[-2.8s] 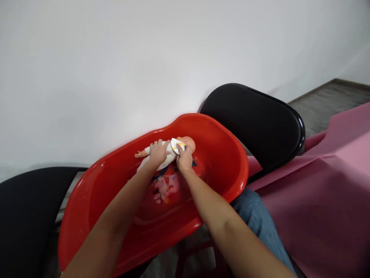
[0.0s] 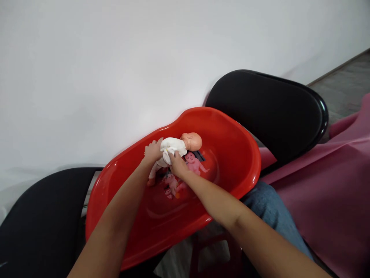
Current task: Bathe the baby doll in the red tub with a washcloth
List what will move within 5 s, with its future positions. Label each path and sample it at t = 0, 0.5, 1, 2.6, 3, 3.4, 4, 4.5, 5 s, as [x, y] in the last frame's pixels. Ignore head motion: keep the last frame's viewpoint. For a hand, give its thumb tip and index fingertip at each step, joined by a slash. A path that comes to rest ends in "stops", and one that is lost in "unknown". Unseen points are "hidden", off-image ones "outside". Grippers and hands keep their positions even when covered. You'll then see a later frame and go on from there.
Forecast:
white patterned washcloth: [169, 154] [171, 161] [173, 168] [172, 169] [167, 165] [168, 161] [169, 156] [155, 169] [155, 163]
left hand: [165, 149]/[162, 137] [167, 149]/[160, 143] [167, 150]/[161, 143] [166, 152]/[164, 144] [162, 152]/[162, 141] [168, 160]/[166, 146] [168, 159]/[168, 151] [146, 167]/[147, 163] [157, 169]/[154, 157]

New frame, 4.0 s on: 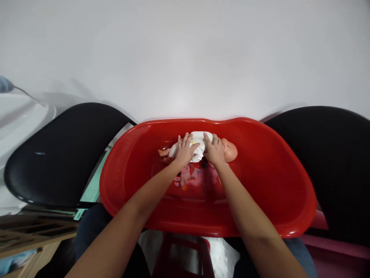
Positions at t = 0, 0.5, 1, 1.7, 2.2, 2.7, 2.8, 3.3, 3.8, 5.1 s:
baby doll with white body: [200, 142] [199, 147] [200, 147] [200, 148] stops
white patterned washcloth: [197, 150] [175, 153] [178, 148] [175, 146] [180, 155] [185, 163] [187, 166] [173, 157] [183, 157] [173, 147]
left hand: [193, 152]/[198, 145] [170, 146]/[172, 143] [177, 154]/[180, 142] [177, 149]/[179, 141] unknown
right hand: [206, 151]/[205, 134] [207, 150]/[205, 136] [206, 149]/[203, 135] [204, 147]/[201, 143] stops

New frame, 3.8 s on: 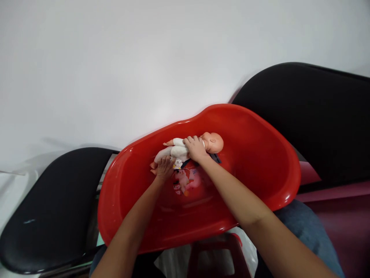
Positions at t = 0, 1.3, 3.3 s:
baby doll with white body: [182, 151] [181, 152] [184, 175]
white patterned washcloth: [176, 164] [162, 158] hidden
left hand: [171, 165]/[174, 159] [164, 159]/[161, 154] unknown
right hand: [189, 148]/[184, 143] [190, 149]/[185, 144] [199, 190]/[197, 185]

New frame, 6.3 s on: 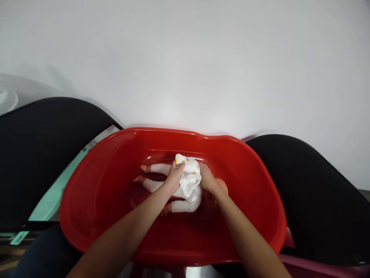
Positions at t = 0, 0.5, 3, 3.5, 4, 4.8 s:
white patterned washcloth: [188, 174] [176, 162] hidden hidden [195, 172] hidden
left hand: [184, 160]/[181, 155] [173, 156]/[167, 149] unknown
right hand: [192, 171]/[190, 167] [195, 165]/[195, 160] [194, 164]/[193, 165] unknown

